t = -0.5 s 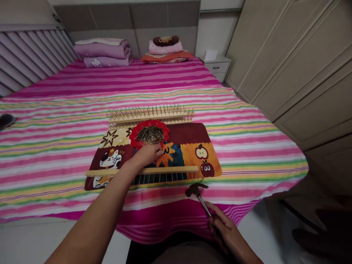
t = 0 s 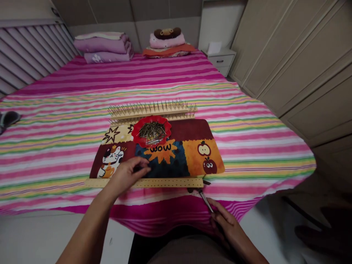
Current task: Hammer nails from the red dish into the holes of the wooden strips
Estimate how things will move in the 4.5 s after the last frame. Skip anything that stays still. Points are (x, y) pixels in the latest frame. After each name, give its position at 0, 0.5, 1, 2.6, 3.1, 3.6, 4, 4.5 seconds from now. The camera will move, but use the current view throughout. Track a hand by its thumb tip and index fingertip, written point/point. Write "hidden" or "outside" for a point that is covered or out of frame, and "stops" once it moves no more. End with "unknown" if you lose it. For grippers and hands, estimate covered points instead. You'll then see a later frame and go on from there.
wooden strip with holes: (146, 183) (137, 188) (137, 158) (149, 166) stops
metal nail: hidden hidden hidden hidden hidden (152, 136) (189, 163) (191, 160)
left hand: (150, 168)/(149, 165) (139, 189)/(141, 185) (148, 157)/(152, 152) (127, 146)/(129, 144) (138, 132)/(138, 133) (156, 141)/(150, 141) (192, 164)/(186, 162) (192, 161)/(190, 161)

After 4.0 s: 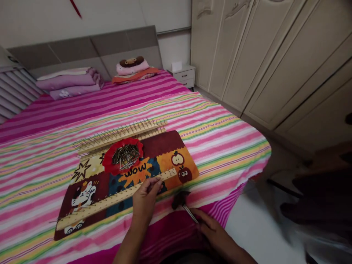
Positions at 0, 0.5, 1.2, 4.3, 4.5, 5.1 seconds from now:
claw hammer: (188, 210) (188, 211) (190, 192) (187, 208) (189, 210) (190, 210)
left hand: (161, 181)/(159, 180) (165, 177)/(165, 176) (166, 177)/(168, 178) (122, 164)/(122, 162) (149, 180)/(148, 175) (157, 181)/(156, 179)
right hand: (195, 223)/(187, 210) (197, 227)/(186, 209) (201, 212)/(191, 191) (197, 222)/(189, 209) stops

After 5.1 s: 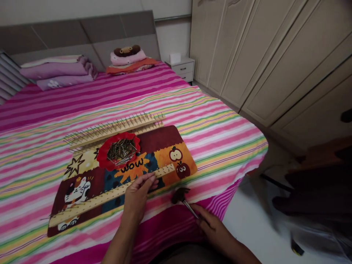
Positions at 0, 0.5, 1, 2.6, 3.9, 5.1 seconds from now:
left hand: (155, 177)/(153, 174) (158, 174)/(157, 172) (162, 174)/(161, 173) (116, 163)/(118, 164) (132, 174)/(132, 169) (158, 202)/(160, 202)

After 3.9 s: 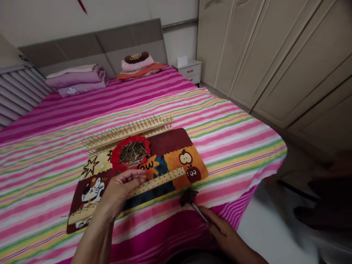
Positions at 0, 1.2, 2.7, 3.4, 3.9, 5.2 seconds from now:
claw hammer: (196, 208) (197, 209) (179, 189) (194, 214) stops
left hand: (145, 177)/(143, 172) (169, 206)/(170, 206) (165, 182)/(167, 181) (140, 177)/(142, 176) (132, 164)/(133, 166) (161, 184)/(158, 183)
right hand: (205, 220)/(196, 206) (208, 223)/(196, 207) (192, 205)/(178, 183) (204, 226)/(195, 210) stops

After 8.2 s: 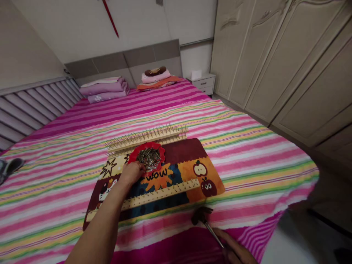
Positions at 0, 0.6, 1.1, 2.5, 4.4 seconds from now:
claw hammer: (209, 227) (209, 228) (211, 230) (200, 214) (207, 231)
left hand: (142, 171)/(145, 172) (140, 170)/(142, 172) (160, 198)/(160, 188) (171, 193)/(173, 193) (143, 169)/(144, 169)
right hand: (222, 246)/(210, 227) (223, 244)/(210, 226) (222, 244)/(209, 228) (214, 238)/(201, 211) (219, 249)/(207, 230)

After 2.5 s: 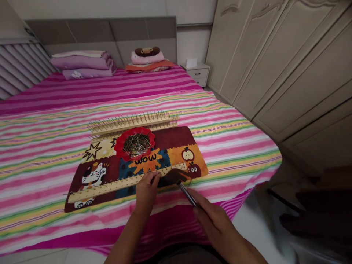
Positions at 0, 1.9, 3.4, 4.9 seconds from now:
claw hammer: (185, 191) (189, 206) (189, 206) (190, 209)
metal nail: hidden hidden (130, 147) (154, 174)
left hand: (159, 175)/(161, 175) (131, 153)/(132, 153) (130, 149)/(130, 147) (153, 176)/(152, 176)
right hand: (196, 208)/(186, 188) (198, 218)/(190, 205) (198, 218)/(189, 205) (198, 224)/(189, 207)

